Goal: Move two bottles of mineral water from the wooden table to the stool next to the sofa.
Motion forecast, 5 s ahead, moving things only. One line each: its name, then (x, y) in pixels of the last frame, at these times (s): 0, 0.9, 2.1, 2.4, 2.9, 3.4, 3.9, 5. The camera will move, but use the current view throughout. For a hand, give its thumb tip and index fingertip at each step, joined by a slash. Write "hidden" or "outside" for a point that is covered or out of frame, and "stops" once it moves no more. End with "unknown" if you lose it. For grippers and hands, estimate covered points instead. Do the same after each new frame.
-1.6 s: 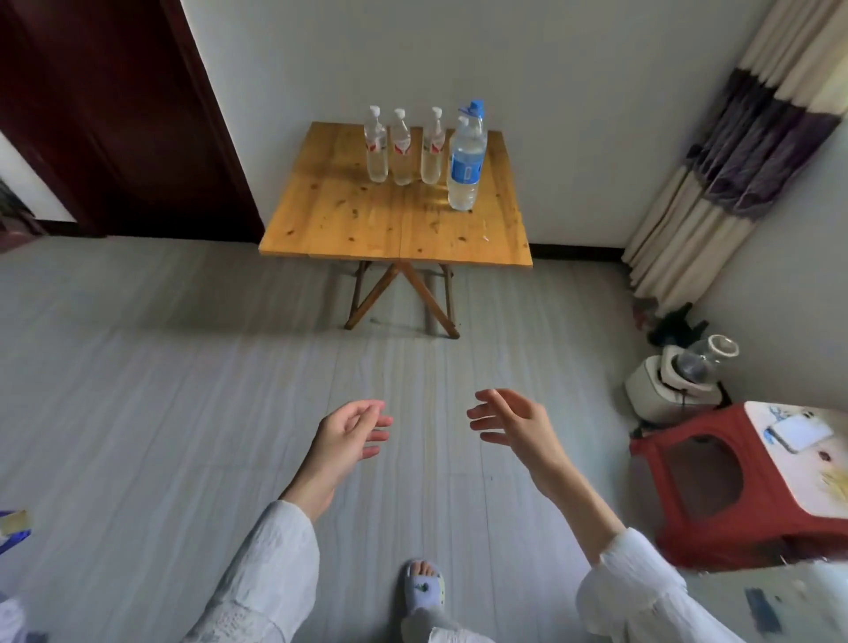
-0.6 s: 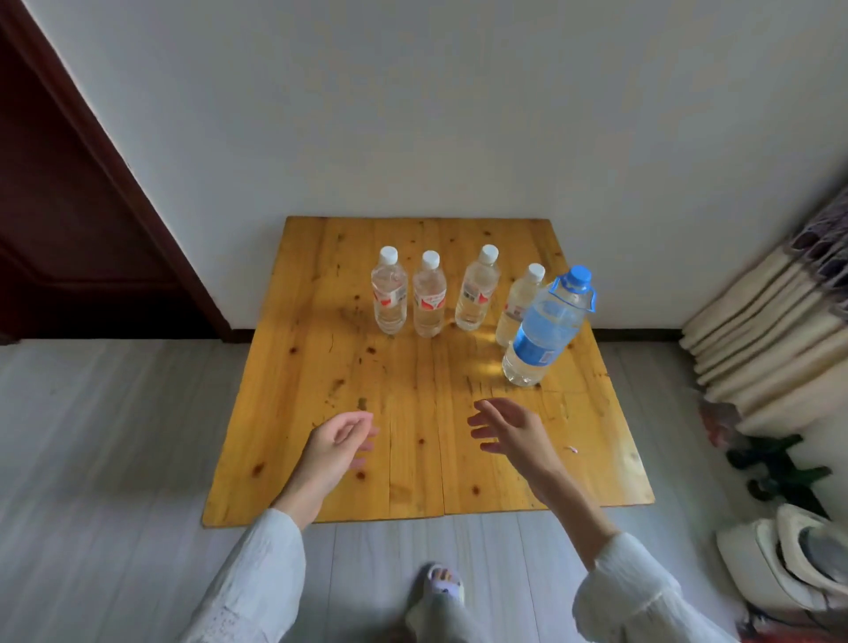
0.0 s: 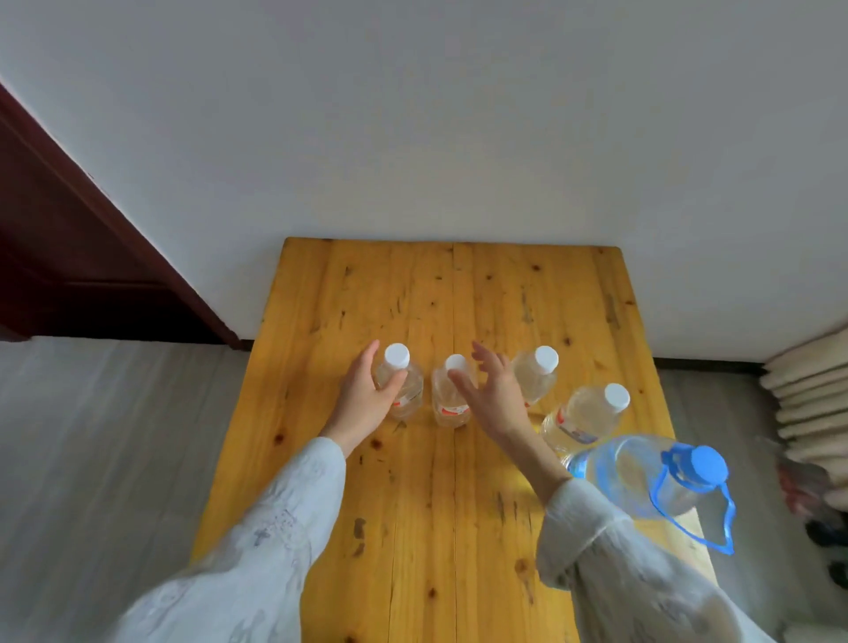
small clear water bottle with white cap and red label: (403, 384) (393, 450) hidden hidden hidden hidden hidden hidden
small clear water bottle with white cap and red label: (450, 394) (456, 462) hidden hidden hidden hidden hidden hidden
left hand: (403, 366)/(380, 337) (391, 420)/(386, 402) unknown
right hand: (451, 369)/(473, 342) (456, 451)/(477, 423) unknown

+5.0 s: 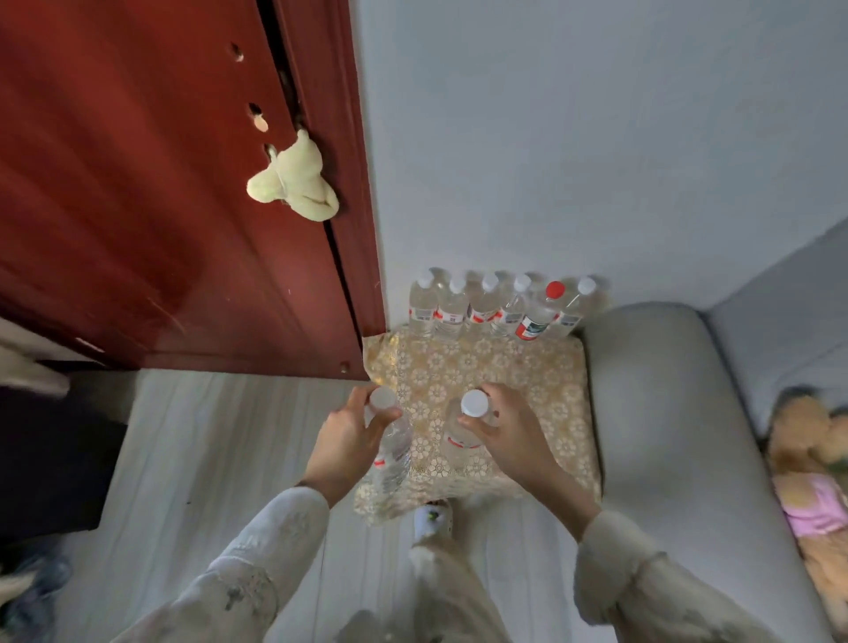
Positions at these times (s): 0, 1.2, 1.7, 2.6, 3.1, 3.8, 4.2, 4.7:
small clear water bottle with white cap and red label: (390, 441) (426, 307) (420, 315) hidden hidden hidden hidden hidden
small clear water bottle with white cap and red label: (465, 431) (454, 319) (451, 316) hidden hidden hidden hidden hidden
left hand: (394, 401)/(378, 390) (438, 307)/(417, 306) (402, 342)/(392, 339) unknown
right hand: (457, 414)/(468, 391) (446, 323)/(454, 311) (434, 334)/(439, 329) unknown

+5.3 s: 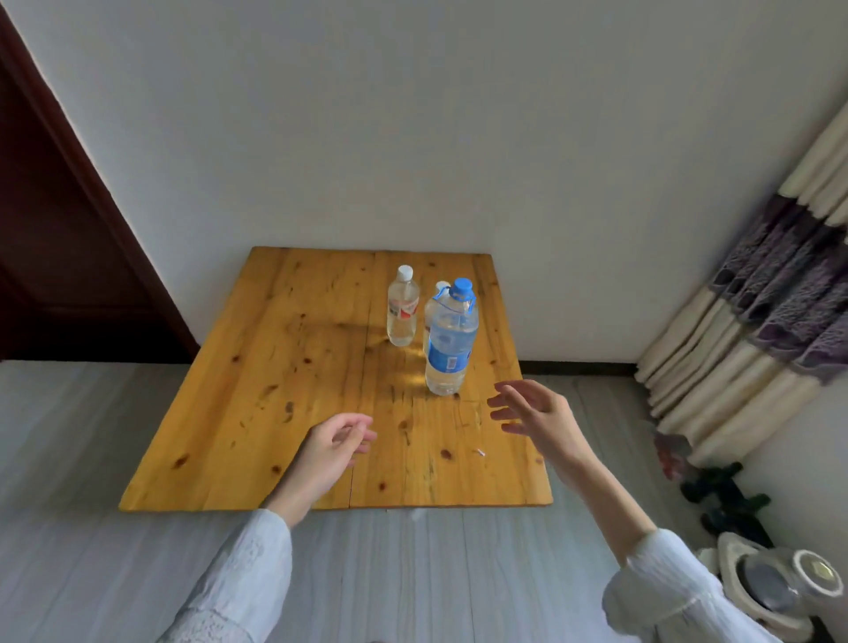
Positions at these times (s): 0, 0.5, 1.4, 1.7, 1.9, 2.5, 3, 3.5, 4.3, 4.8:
small clear water bottle with white cap and red label: (403, 308) (403, 308) (402, 305) (411, 287) (433, 253) (600, 312) outside hidden hidden hidden
small clear water bottle with white cap and red label: (436, 305) (436, 305) (441, 296) (461, 273) (486, 251) (659, 369) hidden hidden hidden hidden
left hand: (362, 421)/(377, 418) (380, 313)/(387, 311) (414, 281)/(402, 271) (417, 255)/(406, 249) (437, 221)/(429, 212) (640, 245)/(642, 237) unknown
right hand: (503, 385)/(491, 385) (497, 276)/(488, 279) (438, 286)/(438, 282) (461, 260)/(465, 258) (492, 236)/(497, 235) (722, 328)/(732, 321) unknown

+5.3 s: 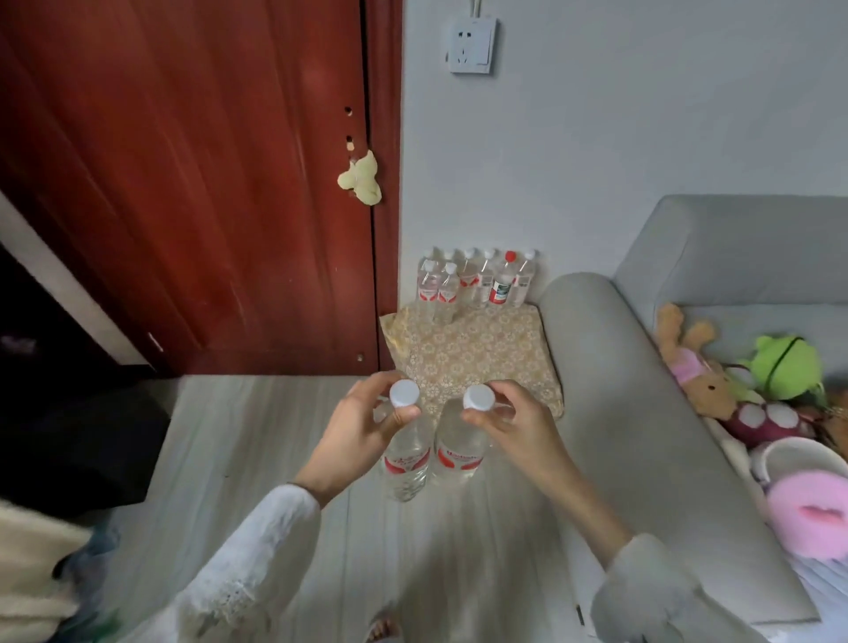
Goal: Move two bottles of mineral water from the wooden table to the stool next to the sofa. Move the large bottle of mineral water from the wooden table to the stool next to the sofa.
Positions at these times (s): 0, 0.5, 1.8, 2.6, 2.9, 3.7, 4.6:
small clear water bottle with white cap and red label: (407, 444) (445, 311) (473, 277) (470, 280) (470, 280) hidden hidden
small clear water bottle with white cap and red label: (462, 437) (487, 313) (490, 275) (489, 278) (489, 278) hidden hidden
left hand: (419, 404)/(414, 382) (454, 284)/(450, 276) (472, 275)/(474, 266) (454, 275)/(442, 271) (396, 340)/(389, 337) unknown
right hand: (457, 413)/(471, 392) (485, 289)/(491, 282) (491, 272)/(491, 266) (465, 272)/(462, 274) (411, 318)/(404, 322) unknown

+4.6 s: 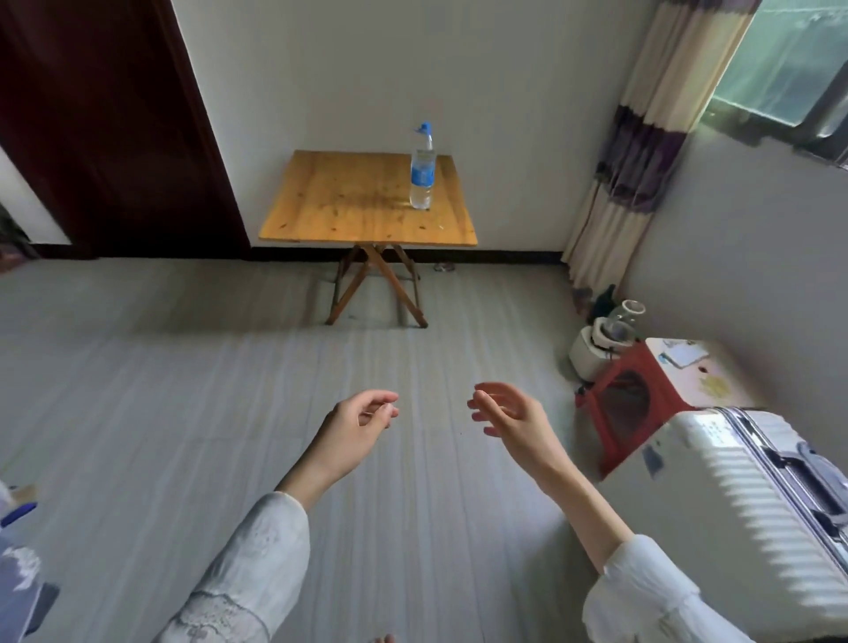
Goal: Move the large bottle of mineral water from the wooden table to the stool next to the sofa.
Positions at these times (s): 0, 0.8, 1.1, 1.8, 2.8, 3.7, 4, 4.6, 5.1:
large water bottle with blue cap, handle and label: (423, 170) (423, 170) (423, 170) (423, 170) (428, 166) (463, 189) (479, 223) (484, 422) outside
left hand: (387, 408)/(399, 401) (402, 193)/(408, 190) (390, 178)/(395, 178) (410, 158)/(404, 152) (426, 151)/(418, 152) (454, 172)/(466, 163) (466, 207)/(488, 186) (465, 364)/(518, 366) outside
right hand: (475, 395)/(471, 393) (449, 177)/(447, 179) (433, 161)/(435, 164) (428, 160)/(438, 161) (428, 158)/(436, 153) (452, 180)/(476, 177) (463, 210)/(494, 211) (461, 394)/(494, 439) outside

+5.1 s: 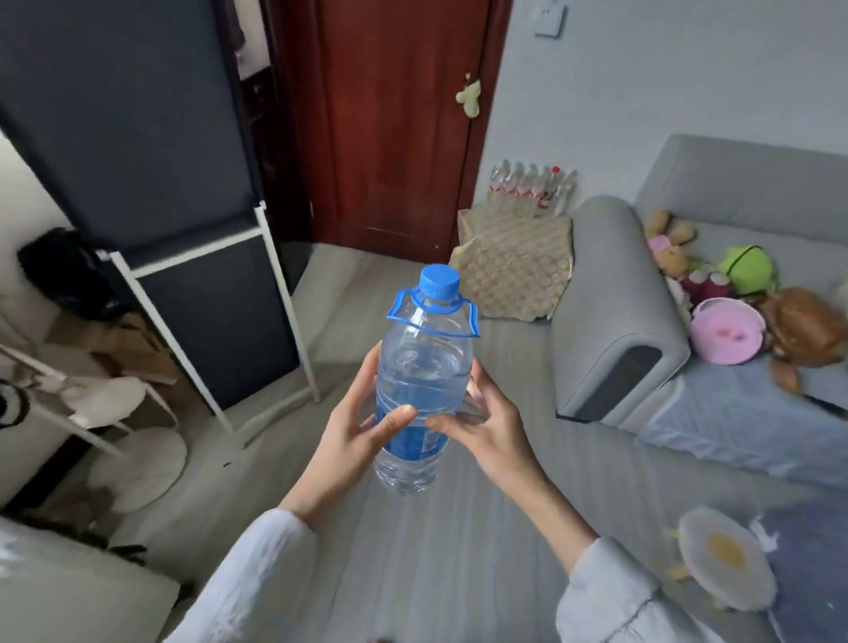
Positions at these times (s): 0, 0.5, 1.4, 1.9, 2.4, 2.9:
large water bottle with blue cap, handle and label: (423, 384) (481, 231) (511, 142) (551, 153) (559, 182) (557, 190)
left hand: (418, 404)/(402, 339) (480, 225)/(475, 192) (508, 135)/(505, 120) (550, 150)/(547, 136) (560, 181)/(555, 171) (560, 186)/(550, 180)
right hand: (425, 418)/(441, 360) (483, 237)/(495, 213) (512, 138)/(520, 129) (556, 148)/(561, 138) (564, 178)/(569, 167) (560, 185)/(566, 173)

